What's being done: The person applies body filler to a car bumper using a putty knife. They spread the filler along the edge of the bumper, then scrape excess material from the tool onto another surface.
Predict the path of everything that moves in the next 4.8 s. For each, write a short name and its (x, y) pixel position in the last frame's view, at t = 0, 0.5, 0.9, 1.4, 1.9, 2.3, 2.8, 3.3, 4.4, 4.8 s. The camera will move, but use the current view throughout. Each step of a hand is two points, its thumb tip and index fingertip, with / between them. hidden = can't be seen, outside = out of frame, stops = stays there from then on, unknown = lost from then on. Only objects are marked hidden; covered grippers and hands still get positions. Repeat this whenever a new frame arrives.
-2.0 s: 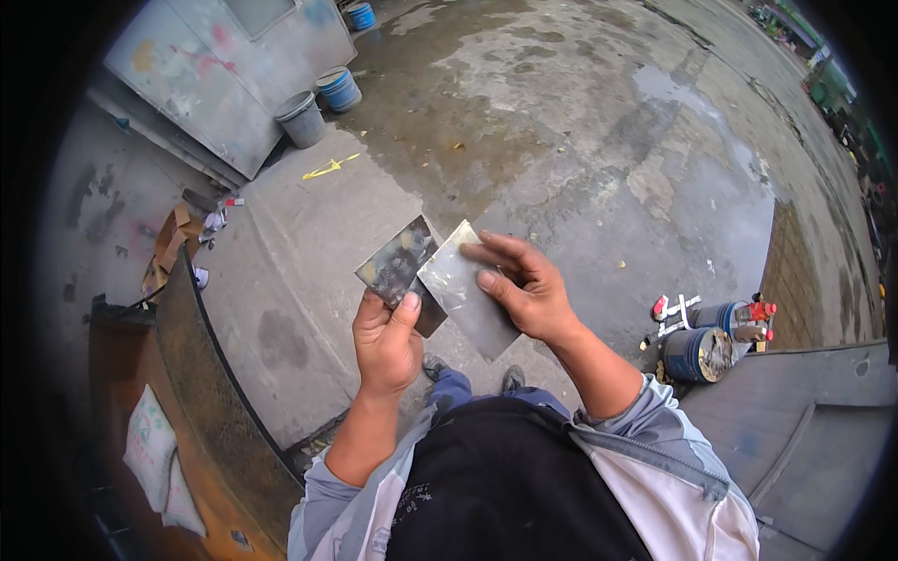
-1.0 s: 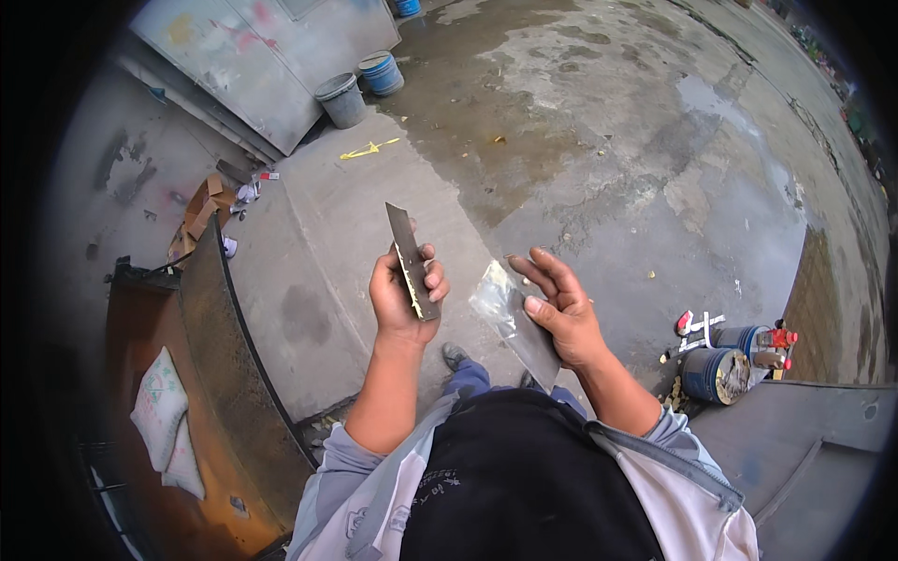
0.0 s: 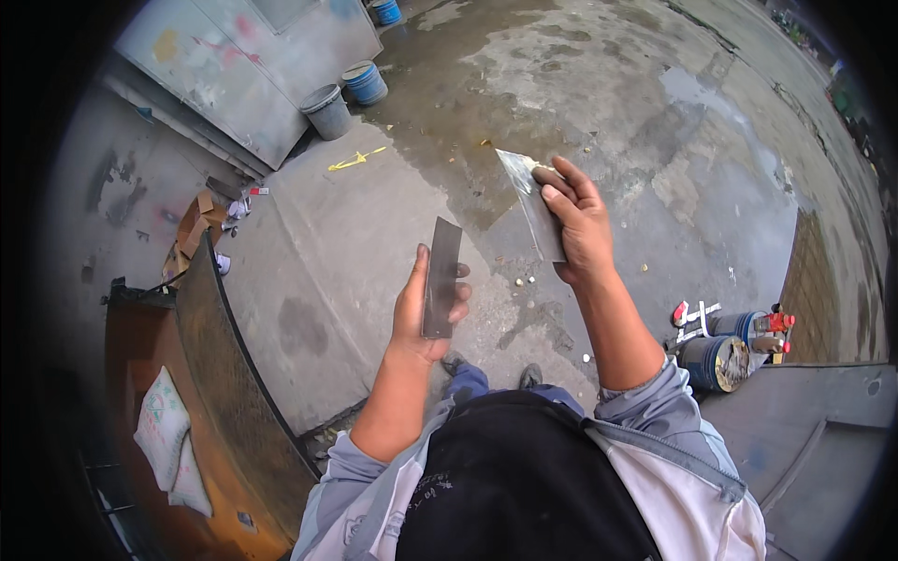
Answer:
dark metal scraper blade: (442, 278) (445, 270) (447, 272) (437, 287) (427, 271) (408, 273) (388, 272) (396, 268) (412, 259) (398, 262)
filler-smeared silver scraper blade: (533, 206) (477, 355) (471, 351) (481, 296) (499, 322) (498, 310) (459, 348) (463, 354) (442, 359) (443, 334)
left hand: (413, 251)/(457, 252) (417, 246)/(459, 249) (423, 258)/(462, 261) (422, 257)/(443, 249) (422, 272)/(388, 239) (397, 273)/(383, 237) (386, 302)/(365, 241) (383, 300)/(376, 237) (389, 347)/(406, 238) (391, 342)/(409, 250)
right hand: (541, 196)/(546, 168) (482, 333)/(469, 297) (474, 318)/(461, 284) (491, 274)/(483, 244) (508, 291)/(507, 254) (504, 291)/(506, 247) (465, 326)/(457, 288) (468, 330)/(459, 293) (444, 321)/(429, 296) (448, 304)/(435, 281)

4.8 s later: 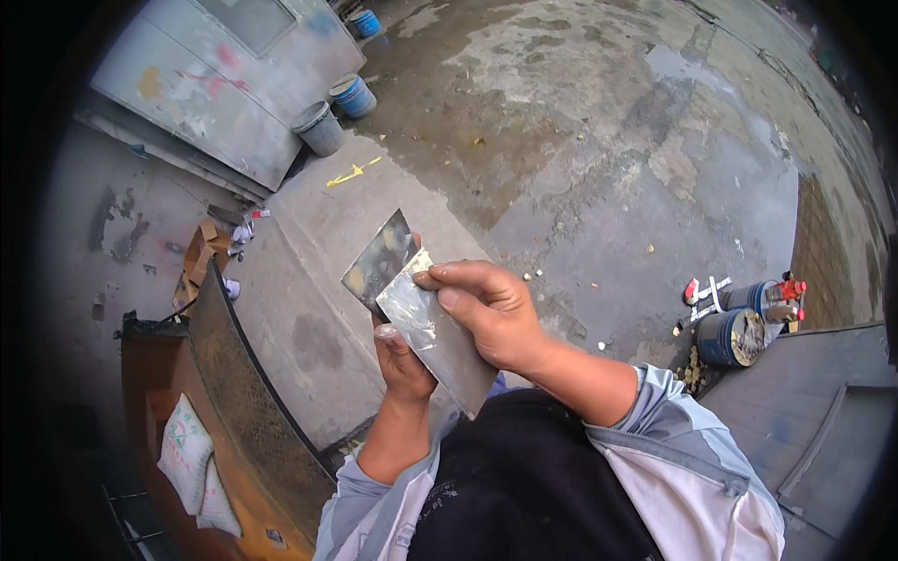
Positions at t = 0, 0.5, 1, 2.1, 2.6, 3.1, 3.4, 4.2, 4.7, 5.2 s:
dark metal scraper blade: (384, 265) (390, 267) (408, 307) (422, 294) (410, 300) (451, 298) (413, 284) (421, 319) (445, 318) (464, 311)
filler-smeared silver scraper blade: (438, 331) (442, 322) (475, 285) (451, 289) (472, 308) (503, 325) (529, 301) (544, 264) (546, 276) (561, 278)
left hand: (382, 343)/(396, 253) (394, 338)/(404, 264) (392, 317)/(417, 277) (422, 292)/(409, 272) (405, 296)/(391, 280) (444, 292)/(447, 268) (414, 281)/(406, 262) (438, 276)/(450, 267) (460, 277)/(465, 288) (483, 275)/(489, 277)
right hand: (439, 302)/(425, 280) (452, 293)/(437, 269) (486, 266)/(457, 252) (491, 304)/(458, 278) (511, 320)/(471, 306) (499, 310)/(486, 255) (530, 284)/(531, 236) (550, 255)/(559, 209) (552, 268)/(561, 226) (567, 267)/(578, 232)

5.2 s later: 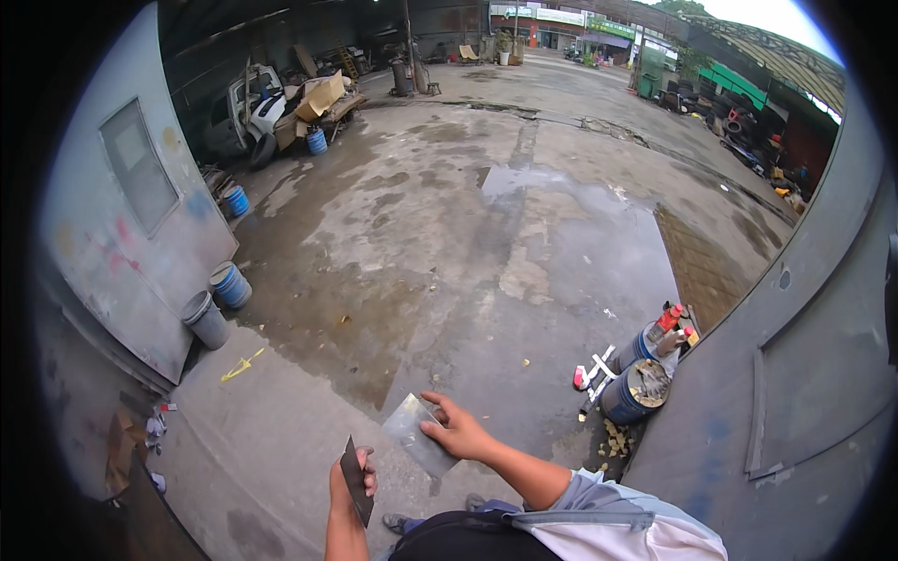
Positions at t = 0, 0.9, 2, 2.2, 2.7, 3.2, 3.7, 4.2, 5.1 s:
dark metal scraper blade: (356, 482) (387, 482) (349, 483) (356, 478) (360, 483) (356, 488) (377, 495) (362, 499) (348, 465)
filler-smeared silver scraper blade: (421, 435) (380, 434) (394, 437) (383, 446) (368, 435) (387, 400) (366, 438) (384, 460) (398, 432)
left hand: (360, 451)/(367, 451) (372, 455)/(355, 438) (312, 468)/(348, 449) (325, 472)/(351, 451) (327, 475)/(350, 456) (328, 478)/(355, 461) (362, 482)/(372, 479) (346, 482)/(353, 485) (336, 465)/(330, 443)
right hand: (421, 426)/(423, 394) (394, 436)/(381, 398) (400, 430)/(406, 389) (391, 438)/(398, 397) (376, 431)/(381, 384) (391, 396)/(400, 349) (383, 437)/(352, 413) (381, 465)/(360, 440) (402, 433)/(396, 376)

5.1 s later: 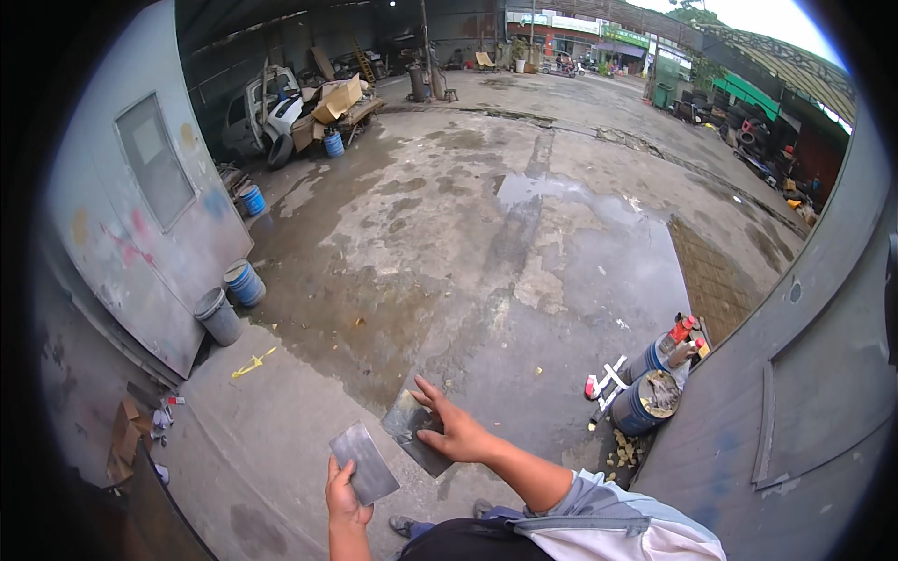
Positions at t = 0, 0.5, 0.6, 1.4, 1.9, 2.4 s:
dark metal scraper blade: (363, 464) (360, 468) (361, 462) (351, 449) (346, 450) (348, 457)
filler-smeared silver scraper blade: (418, 432) (395, 453) (394, 456) (398, 452) (390, 454) (377, 463)
left hand: (352, 463)/(346, 441) (349, 461)/(348, 438) (351, 453)/(355, 432) (328, 447)/(340, 425) (327, 451)/(337, 430) (342, 458)/(335, 447)
right hand: (421, 433)/(419, 376) (399, 455)/(390, 414) (401, 458)/(393, 413) (408, 456)/(403, 411) (401, 456)/(398, 411) (405, 482)/(383, 466)

